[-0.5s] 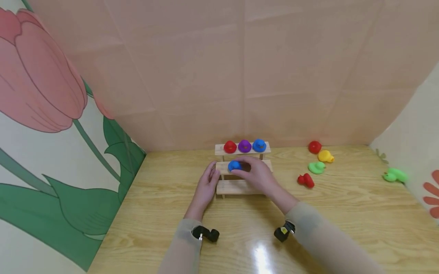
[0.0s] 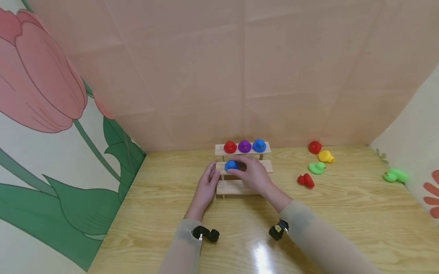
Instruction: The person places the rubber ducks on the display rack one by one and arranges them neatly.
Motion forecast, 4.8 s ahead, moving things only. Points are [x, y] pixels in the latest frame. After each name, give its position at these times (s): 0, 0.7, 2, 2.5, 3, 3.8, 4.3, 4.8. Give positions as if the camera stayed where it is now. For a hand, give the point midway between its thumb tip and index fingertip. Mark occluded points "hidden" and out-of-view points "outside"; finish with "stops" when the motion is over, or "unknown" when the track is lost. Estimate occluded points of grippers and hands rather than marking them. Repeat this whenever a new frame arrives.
right hand: [237, 166] [245, 166] [308, 172] [312, 175] [313, 175] [313, 175] [310, 176] [309, 178]

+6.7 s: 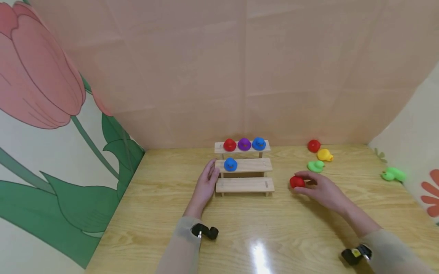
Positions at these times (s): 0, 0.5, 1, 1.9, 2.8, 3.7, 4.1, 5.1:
red rubber duck: [297, 182] [283, 174] [267, 168] [246, 164] stops
right hand: [303, 182] [290, 173] [274, 168] [253, 163] [262, 164] [317, 163] [322, 162] [318, 167]

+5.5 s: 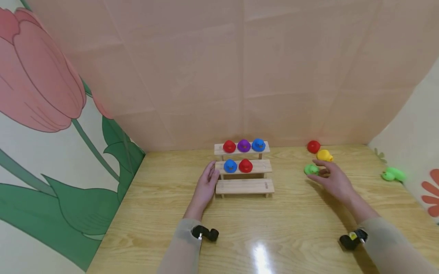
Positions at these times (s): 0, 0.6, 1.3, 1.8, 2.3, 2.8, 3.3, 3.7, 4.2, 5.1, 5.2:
green rubber duck: [311, 170] [307, 170] [305, 173] [298, 170] [277, 166] [265, 165] [261, 164] stops
right hand: [318, 168] [313, 168] [311, 171] [304, 168] [284, 165] [272, 164] [267, 165] [267, 165] [285, 164] [368, 162] [374, 162]

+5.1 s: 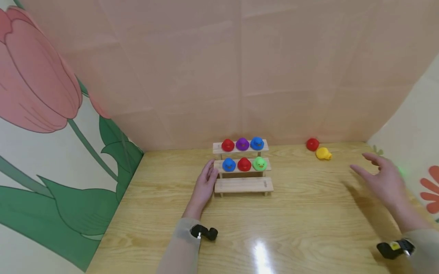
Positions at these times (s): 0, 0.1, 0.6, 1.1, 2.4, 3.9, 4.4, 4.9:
green rubber duck: [390, 172] [390, 172] [390, 172] [391, 171] [367, 171] [348, 181] [335, 179] [327, 176]
right hand: [367, 159] [374, 159] [392, 161] [392, 164] [377, 170] [363, 180] [346, 176] [333, 175]

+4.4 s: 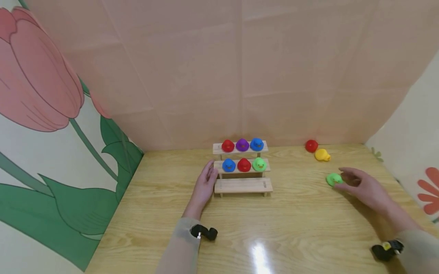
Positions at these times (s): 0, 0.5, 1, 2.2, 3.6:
green rubber duck: [334, 180] [326, 177] [299, 174] [246, 188] [229, 184]
right hand: [345, 177] [332, 176] [306, 174] [252, 189] [235, 184]

